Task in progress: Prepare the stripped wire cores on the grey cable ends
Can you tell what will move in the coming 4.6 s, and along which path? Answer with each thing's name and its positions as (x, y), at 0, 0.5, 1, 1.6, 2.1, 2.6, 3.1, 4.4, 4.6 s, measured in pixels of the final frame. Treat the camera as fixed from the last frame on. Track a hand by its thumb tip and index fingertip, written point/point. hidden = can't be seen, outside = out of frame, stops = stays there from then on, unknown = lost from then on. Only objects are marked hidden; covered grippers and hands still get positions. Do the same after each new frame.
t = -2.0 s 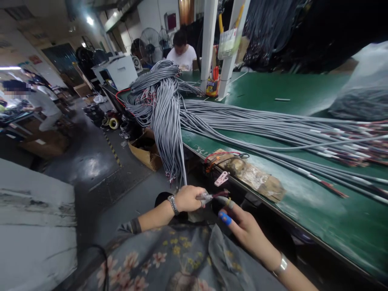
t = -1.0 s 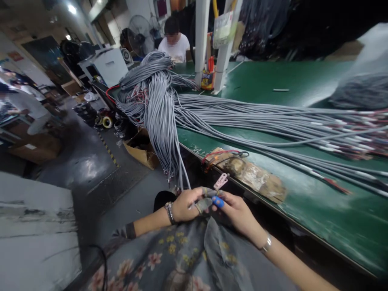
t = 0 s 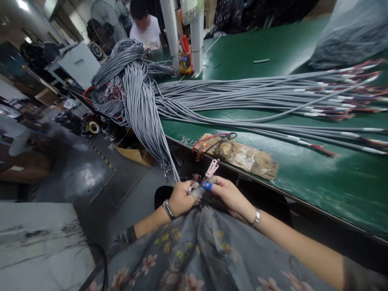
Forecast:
grey cable with stripped coloured wire ends: (193, 190) (182, 185) (181, 185) (181, 184) (181, 184) (181, 183) (186, 179) (185, 183) (186, 183)
left hand: (204, 189)/(199, 194) (199, 180)/(196, 188) (200, 182)/(196, 190) (200, 183)/(194, 192) (202, 183)/(196, 192) (199, 182)/(194, 190) (209, 185)/(201, 190) (207, 183)/(203, 190) (207, 182)/(203, 189)
right hand: (201, 183)/(207, 187) (199, 183)/(201, 182) (197, 181)/(199, 182) (196, 182)/(197, 181) (197, 179)/(198, 182) (199, 179)/(199, 180) (216, 164)/(212, 174) (218, 164)/(209, 172) (220, 163)/(210, 174)

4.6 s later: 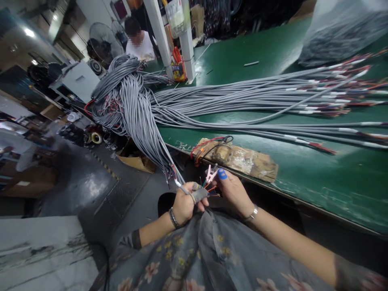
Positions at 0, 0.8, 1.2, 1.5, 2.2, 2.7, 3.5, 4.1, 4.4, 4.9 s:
left hand: (208, 188)/(205, 196) (204, 191)/(202, 199) (205, 189)/(202, 195) (206, 192)/(203, 200) (200, 189)/(197, 196) (206, 189)/(203, 196) (208, 192)/(203, 199) (209, 187)/(205, 194) stops
right hand: (219, 169)/(210, 181) (216, 165)/(206, 174) (210, 180)/(205, 185) (202, 189)/(203, 190) (212, 178)/(217, 181) (219, 165)/(209, 173) (219, 163)/(206, 172) (220, 167)/(210, 176) (217, 166)/(204, 173) (217, 169)/(205, 171)

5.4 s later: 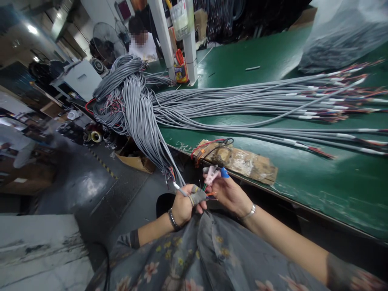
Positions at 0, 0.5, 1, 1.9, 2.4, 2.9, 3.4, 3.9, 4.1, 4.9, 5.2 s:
grey cable with stripped coloured wire ends: (184, 192) (184, 194) (184, 192) (184, 201) (192, 201) (189, 201) (184, 198) (182, 197) stops
left hand: (205, 191)/(202, 198) (202, 188)/(201, 193) (200, 184)/(200, 191) (201, 192)/(198, 198) (209, 201)/(202, 202) (210, 199)/(206, 204) (204, 192)/(201, 199) (201, 191)/(200, 196) (201, 190)/(199, 195) (199, 189)/(197, 194) (198, 188)/(196, 193)
right hand: (219, 169)/(208, 173) (219, 168)/(208, 174) (217, 168)/(208, 170) (212, 191)/(205, 193) (203, 198)/(205, 198) (202, 194)/(206, 196) (200, 190)/(203, 191) (206, 187)/(208, 191) (208, 190)/(209, 193) (200, 189)/(202, 190) (201, 187)/(204, 190)

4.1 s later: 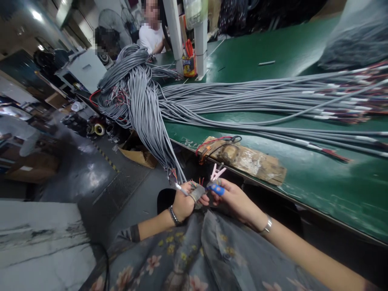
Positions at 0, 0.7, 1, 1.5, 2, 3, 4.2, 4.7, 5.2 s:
grey cable with stripped coloured wire ends: (186, 192) (185, 191) (184, 191) (182, 189) (184, 190) (192, 184) (192, 187) stops
left hand: (205, 187)/(202, 191) (202, 186)/(200, 191) (202, 184)/(199, 189) (200, 181)/(197, 187) (201, 184)/(199, 189) (216, 186)/(212, 191) (214, 185)/(210, 191) (209, 184)/(206, 190) (211, 184)/(207, 189)
right hand: (213, 187)/(213, 191) (204, 186)/(205, 187) (205, 184)/(207, 187) (202, 191)/(208, 192) (204, 183)/(207, 186) (222, 164)/(210, 173) stops

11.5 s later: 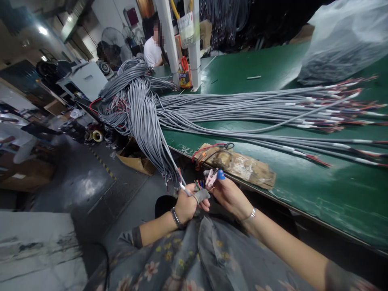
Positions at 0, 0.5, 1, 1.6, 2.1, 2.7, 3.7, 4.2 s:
grey cable with stripped coloured wire ends: (189, 192) (185, 198) (188, 194) (187, 199) (199, 202) (203, 205) (201, 202) (202, 206)
left hand: (209, 189)/(206, 195) (203, 191)/(201, 195) (206, 186)/(202, 191) (202, 192)/(202, 195) (202, 207)/(204, 205) (206, 211)/(206, 208) (218, 209)/(208, 206) (216, 212)/(211, 212)

